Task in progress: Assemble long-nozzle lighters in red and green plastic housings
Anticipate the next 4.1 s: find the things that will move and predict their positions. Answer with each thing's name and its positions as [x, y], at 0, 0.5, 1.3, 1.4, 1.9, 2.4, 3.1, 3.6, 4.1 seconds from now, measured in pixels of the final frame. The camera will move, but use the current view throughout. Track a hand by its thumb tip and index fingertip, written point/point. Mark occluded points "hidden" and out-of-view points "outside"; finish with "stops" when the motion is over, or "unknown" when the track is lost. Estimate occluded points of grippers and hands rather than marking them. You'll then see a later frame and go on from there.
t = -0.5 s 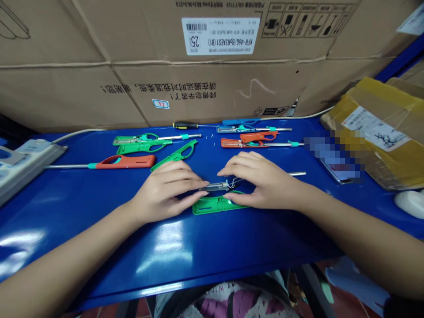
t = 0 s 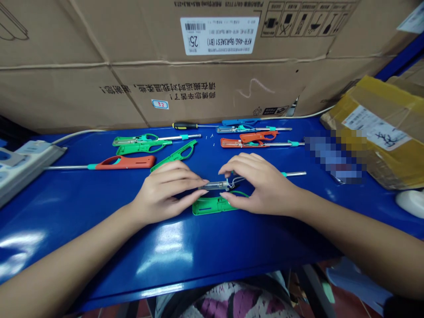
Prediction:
left hand: [205, 191]/[212, 186] [203, 186]/[208, 183] [204, 186]/[208, 183] [204, 186]/[208, 183] [202, 184]/[206, 180] [203, 186]/[209, 179] [203, 185]/[208, 179] [203, 185]/[209, 177] [204, 192]/[210, 185]
right hand: [225, 194]/[221, 179] [226, 184]/[227, 187] [226, 181]/[226, 184] [226, 181]/[227, 184] [229, 183]/[227, 183] [229, 188]/[227, 187] [230, 185]/[229, 184] [232, 182]/[230, 182] [230, 191]/[227, 173]

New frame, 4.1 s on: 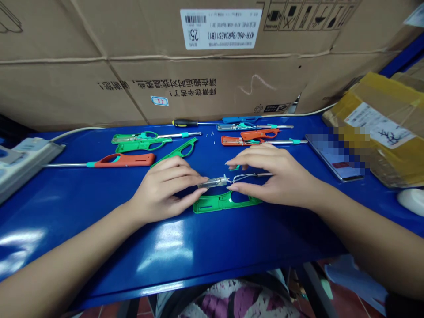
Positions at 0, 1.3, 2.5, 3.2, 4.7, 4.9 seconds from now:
clear lighter fuel tank: [213, 183] [217, 199] [214, 198] [213, 198] [214, 194] [214, 192]
green plastic housing half: [226, 201] [221, 193] [223, 197] [227, 196] [230, 192] [231, 193]
metal nozzle tube with wires: [272, 174] [272, 174] [272, 174] [271, 173] [261, 176] [259, 178]
left hand: [204, 190]/[211, 183] [199, 209]/[214, 190] [208, 206]/[216, 189] [206, 206]/[214, 193] [215, 197]/[217, 194] [216, 197]/[217, 194]
right hand: [231, 189]/[228, 171] [223, 201]/[221, 198] [219, 203]/[217, 200] [248, 174]/[248, 172] [247, 182]/[246, 186] [246, 184]/[243, 188]

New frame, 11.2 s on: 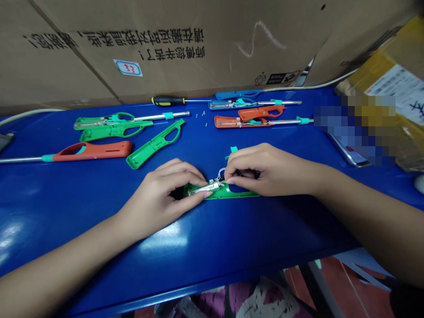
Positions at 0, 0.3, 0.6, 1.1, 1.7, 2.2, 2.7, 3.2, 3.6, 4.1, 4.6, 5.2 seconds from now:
clear lighter fuel tank: [205, 188] [205, 189] [205, 189] [205, 189] [206, 194] [202, 197] [206, 196] [208, 197] [212, 200] [212, 196] [211, 195] [214, 191]
green plastic housing half: [223, 192] [224, 192] [224, 191] [224, 191] [221, 194] [219, 197] [218, 202] [218, 201] [222, 196] [224, 190] [222, 189] [228, 183]
metal nozzle tube with wires: [256, 172] [256, 173] [255, 175] [255, 176] [274, 175] stops
left hand: [209, 194]/[209, 189] [210, 195]/[211, 190] [211, 194]/[212, 190] [210, 194]/[212, 190] [207, 199]/[213, 192] [204, 203]/[212, 197] [200, 205]/[214, 198] [204, 227]/[214, 184] [193, 208]/[208, 186] [204, 210]/[210, 183] [202, 207]/[211, 185] [197, 204]/[226, 193]
right hand: [232, 180]/[231, 187] [236, 182]/[232, 188] [233, 182]/[230, 190] [232, 182]/[230, 191] [230, 199]/[221, 193] [225, 203]/[221, 195] [219, 200]/[217, 202] [225, 200]/[226, 198] [227, 201]/[230, 197] [226, 197]/[232, 194] [230, 196]/[230, 185] [262, 152]/[257, 149]

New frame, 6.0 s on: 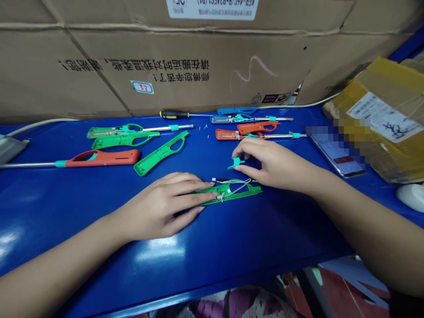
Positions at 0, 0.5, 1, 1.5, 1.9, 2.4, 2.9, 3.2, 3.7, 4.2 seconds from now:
clear lighter fuel tank: [211, 199] [204, 201] [197, 196] [193, 191] [193, 190] [193, 191] [195, 191] [196, 191] stops
green plastic housing half: [227, 193] [223, 194] [216, 190] [212, 187] [211, 186] [211, 186] [212, 187] stops
metal nozzle tube with wires: [268, 184] [268, 184] [278, 180] [276, 181] [273, 178] [272, 179] [272, 180] [274, 183] [275, 182] [274, 177]
small teal plastic trigger piece: [236, 163] [252, 161] stops
left hand: [197, 207]/[222, 199] [197, 207]/[216, 196] [191, 204]/[210, 191] [190, 198]/[207, 184] [192, 195]/[206, 183] [192, 196]/[208, 188] [193, 196]/[210, 186] stops
right hand: [239, 169]/[236, 162] [261, 175]/[259, 170] [263, 182]/[263, 186] [259, 184]/[256, 190] [256, 181]/[252, 186] [258, 180]/[252, 187] [258, 181]/[252, 189] [258, 180]/[263, 190] [259, 181]/[263, 189] [256, 182]/[249, 186]

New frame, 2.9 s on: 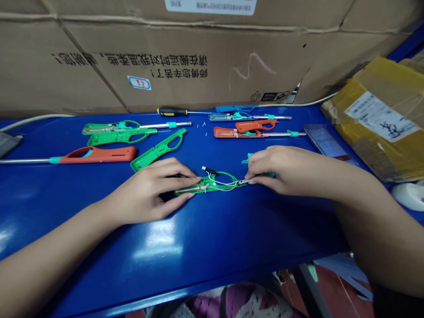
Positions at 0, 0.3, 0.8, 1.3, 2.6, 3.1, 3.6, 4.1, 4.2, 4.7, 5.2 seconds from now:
green plastic housing half: [209, 185] [210, 185] [211, 184] [212, 185] [212, 184] [212, 184] [214, 184] [230, 184] stops
left hand: [190, 193]/[207, 184] [191, 193]/[208, 184] [191, 192]/[208, 182] [190, 193]/[208, 183] [191, 193]/[206, 185] [191, 193]/[205, 184] [214, 186]/[223, 175] [233, 183]/[233, 178] stops
right hand: [256, 179]/[250, 187] [256, 178]/[260, 188] [256, 179]/[260, 187] [254, 180]/[247, 184] [254, 180]/[249, 188] [255, 179]/[249, 188] [251, 182]/[244, 190] stops

